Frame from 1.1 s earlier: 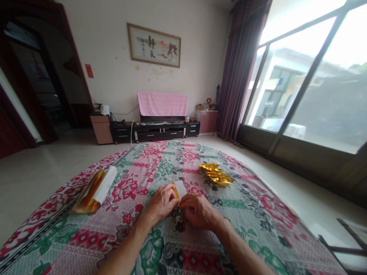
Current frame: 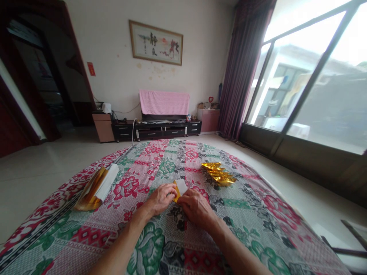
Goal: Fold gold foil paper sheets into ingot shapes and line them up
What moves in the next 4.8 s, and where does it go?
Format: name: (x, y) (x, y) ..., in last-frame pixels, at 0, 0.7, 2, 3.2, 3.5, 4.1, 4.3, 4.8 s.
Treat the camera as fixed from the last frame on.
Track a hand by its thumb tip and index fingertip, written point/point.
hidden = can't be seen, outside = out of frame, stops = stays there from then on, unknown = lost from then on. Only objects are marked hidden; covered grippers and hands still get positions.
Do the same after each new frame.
left hand: (172, 196)/(177, 197) (170, 197)/(176, 197) (173, 194)/(179, 191) (175, 201)/(176, 198) (169, 193)/(173, 188) (175, 196)/(176, 194) (173, 195)/(174, 195) (172, 198)/(172, 199)
right hand: (183, 202)/(178, 205) (181, 203)/(172, 202) (182, 205)/(172, 201) (185, 205)/(177, 204) (182, 203)/(177, 194) (190, 209)/(173, 200) (187, 205)/(176, 203) (183, 206)/(177, 208)

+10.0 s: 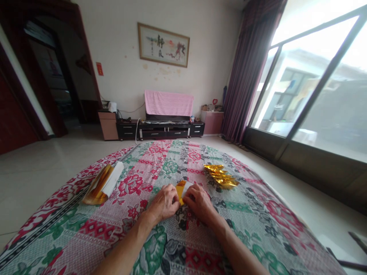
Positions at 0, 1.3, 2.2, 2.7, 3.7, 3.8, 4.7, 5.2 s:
left hand: (176, 201)/(178, 203) (168, 191)/(171, 191) (172, 195)/(177, 198) (170, 195)/(178, 195) (177, 194)/(181, 195) (177, 194)/(181, 194) (175, 200)/(179, 202) (178, 197)/(181, 199)
right hand: (186, 197)/(187, 200) (186, 198)/(187, 200) (195, 197)/(187, 192) (194, 200)/(185, 193) (188, 204)/(183, 195) (187, 201)/(183, 194) (189, 202)/(183, 200) (185, 198)/(183, 201)

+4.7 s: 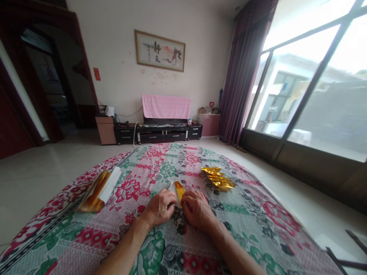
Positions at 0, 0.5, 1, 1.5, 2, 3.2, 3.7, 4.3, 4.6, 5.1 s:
left hand: (173, 204)/(177, 206) (176, 201)/(179, 203) (174, 198)/(178, 194) (170, 201)/(179, 196) (172, 205)/(181, 206) (172, 206)/(180, 209) (172, 204)/(178, 203) (175, 201)/(180, 201) (175, 200)/(181, 195) (176, 201)/(179, 203)
right hand: (186, 205)/(181, 204) (183, 202)/(181, 205) (184, 200)/(181, 201) (187, 203)/(181, 198) (186, 202)/(183, 204) (184, 199)/(181, 201) (183, 200)/(183, 200) (181, 204)/(183, 205) stops

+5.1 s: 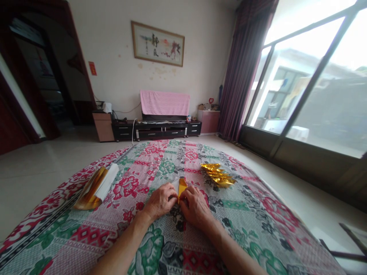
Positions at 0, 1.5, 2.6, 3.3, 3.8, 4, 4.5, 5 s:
left hand: (176, 198)/(178, 199) (175, 197)/(179, 199) (175, 197)/(178, 195) (176, 197)/(179, 199) (176, 196)/(178, 196) (176, 196)/(179, 193) (175, 197)/(178, 191) (173, 194)/(176, 188)

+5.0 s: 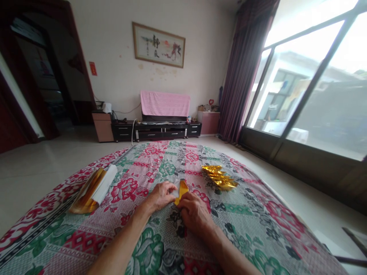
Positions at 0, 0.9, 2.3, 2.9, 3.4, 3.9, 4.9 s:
gold foil sheet with white backing: (182, 191) (181, 190) (174, 194) (175, 196) stops
left hand: (173, 197)/(177, 191) (173, 197)/(176, 188) (160, 190)/(168, 191) (164, 192)/(168, 191) (167, 193)/(172, 197) (161, 199)/(171, 200) (165, 199)/(170, 202)
right hand: (185, 209)/(177, 210) (185, 209)/(178, 210) (190, 201)/(183, 202) (186, 205)/(184, 205) (186, 205)/(183, 205) (187, 207)/(182, 205) (190, 209)/(185, 205)

